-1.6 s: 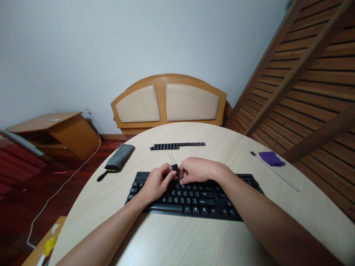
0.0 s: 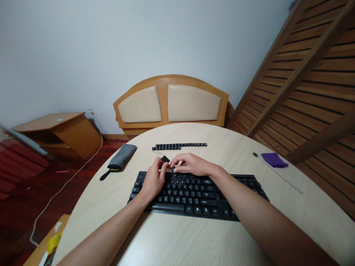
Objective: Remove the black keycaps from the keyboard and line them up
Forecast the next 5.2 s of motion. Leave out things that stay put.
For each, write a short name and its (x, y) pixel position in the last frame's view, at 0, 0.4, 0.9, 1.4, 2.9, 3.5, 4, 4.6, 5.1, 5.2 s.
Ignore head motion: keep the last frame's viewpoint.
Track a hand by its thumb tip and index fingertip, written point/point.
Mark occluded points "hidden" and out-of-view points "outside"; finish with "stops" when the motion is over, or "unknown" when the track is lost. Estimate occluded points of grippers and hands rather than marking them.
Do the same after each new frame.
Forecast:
wire keycap puller: (165, 160) (166, 161) (168, 162) (167, 161) (173, 166) (175, 165) (177, 166) (181, 171) (177, 167) (177, 166)
small black keycap: (172, 169) (181, 154) (185, 151) (184, 148) stops
left hand: (167, 163)/(166, 169) (169, 164)/(169, 168) (171, 164)/(169, 169) (170, 164)/(169, 168) (175, 169)/(178, 172) (175, 168)/(178, 173) (179, 170)/(178, 175) (181, 175)/(181, 180) (179, 170)/(177, 176) (179, 170)/(178, 176)
right hand: (174, 173)/(170, 170) (181, 155)/(180, 153) (186, 153)/(185, 150) (185, 150)/(184, 148) (189, 162)/(188, 163) (190, 175)/(186, 175) (189, 176)/(187, 178) (188, 181)/(186, 178) stops

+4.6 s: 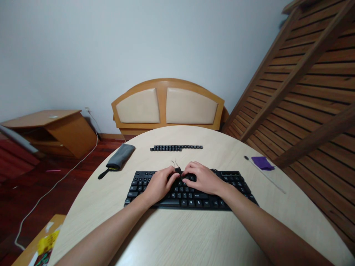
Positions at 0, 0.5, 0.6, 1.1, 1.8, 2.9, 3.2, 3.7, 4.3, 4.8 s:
small black keycap: hidden hidden hidden hidden (181, 178) (185, 147) stops
right hand: (185, 180)/(183, 178) (183, 180)/(183, 178) (183, 181)/(183, 178) (183, 182)/(181, 176) (183, 180)/(181, 178) (187, 149)/(186, 147) (186, 150)/(185, 149) stops

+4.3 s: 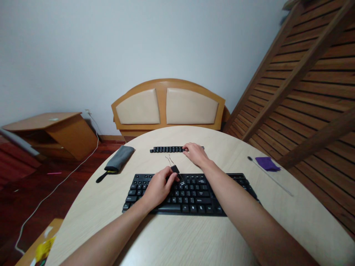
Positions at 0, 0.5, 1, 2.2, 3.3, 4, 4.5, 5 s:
black keyboard: (190, 194) (190, 194) (190, 194) (184, 197) stops
wire keycap puller: (175, 169) (177, 171) (175, 170) (178, 174) (172, 168) (167, 163) (166, 163) (163, 162)
small black keycap: hidden hidden hidden hidden (179, 180) (176, 174) (176, 174) (173, 172)
left hand: (177, 173)/(177, 179) (178, 175)/(181, 180) (178, 173)/(178, 180) (178, 176)/(176, 184) (175, 171)/(173, 178) (170, 167)/(169, 172) (170, 166)/(169, 173) (166, 164)/(166, 171)
right hand: (184, 152)/(183, 150) (186, 153)/(184, 152) (198, 175)/(194, 173) (187, 183)/(183, 180) (180, 186)/(181, 185) (179, 178)/(172, 169) (176, 177)/(172, 175) (173, 174)/(171, 173)

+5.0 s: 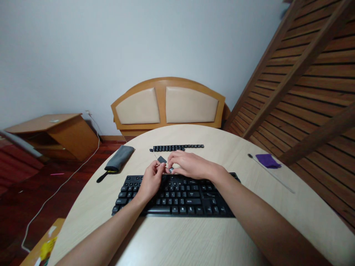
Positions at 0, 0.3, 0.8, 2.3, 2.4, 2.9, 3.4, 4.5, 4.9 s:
wire keycap puller: (162, 160) (163, 161) (168, 164) (172, 167) (173, 168) (173, 168) (178, 171) (173, 165) (167, 162)
small black keycap: (171, 170) (173, 160) (188, 146) stops
left hand: (165, 163)/(165, 169) (168, 165)/(167, 170) (171, 167)/(171, 173) (175, 170)/(176, 176) (175, 170)/(176, 176) (176, 172)/(177, 178) (178, 175)/(177, 180) (176, 168)/(175, 174) (172, 165)/(171, 170)
right hand: (172, 173)/(170, 172) (174, 163)/(172, 160) (188, 149)/(186, 147) (188, 152)/(187, 147) (187, 153)/(186, 149) (190, 173)/(186, 173) (193, 181)/(187, 176) (185, 179)/(184, 180) (181, 175)/(176, 168)

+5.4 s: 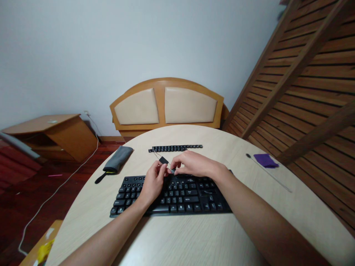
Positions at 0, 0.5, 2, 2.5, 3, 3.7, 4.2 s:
black keyboard: (179, 193) (179, 193) (179, 193) (179, 193) (179, 193) (172, 198) (172, 198)
wire keycap puller: (164, 161) (167, 164) (171, 165) (173, 167) (174, 169) (170, 171) (175, 176)
small black keycap: (173, 171) (181, 154) (189, 149) stops
left hand: (167, 164)/(167, 171) (170, 166)/(170, 172) (173, 169)/(174, 176) (175, 170)/(176, 177) (176, 172)/(176, 178) (174, 176)/(173, 175) (178, 179)/(178, 173)
right hand: (176, 173)/(172, 173) (183, 155)/(181, 154) (191, 151)/(188, 148) (192, 152)/(190, 146) (194, 169)/(192, 169) (189, 175)/(186, 177) (185, 186)/(183, 184)

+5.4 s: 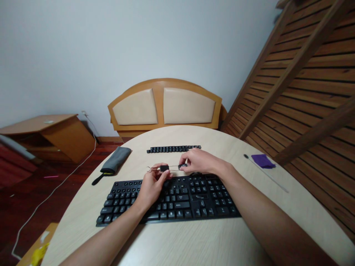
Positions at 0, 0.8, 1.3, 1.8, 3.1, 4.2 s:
black keyboard: (171, 199) (171, 199) (171, 199) (171, 199) (167, 200) (161, 206)
wire keycap puller: (164, 168) (168, 172) (168, 172) (168, 172) (175, 178) (173, 176)
wide black keycap: (183, 166) (197, 149) (193, 150) stops
left hand: (170, 170)/(167, 165) (174, 173)/(173, 175) (173, 174)/(173, 172) (174, 174)/(173, 173) (180, 183)/(180, 184) (177, 179)/(178, 184)
right hand: (184, 169)/(180, 167) (197, 151)/(195, 148) (195, 152)/(193, 150) (194, 151)/(192, 149) (195, 191)/(188, 180) (190, 194)/(187, 191)

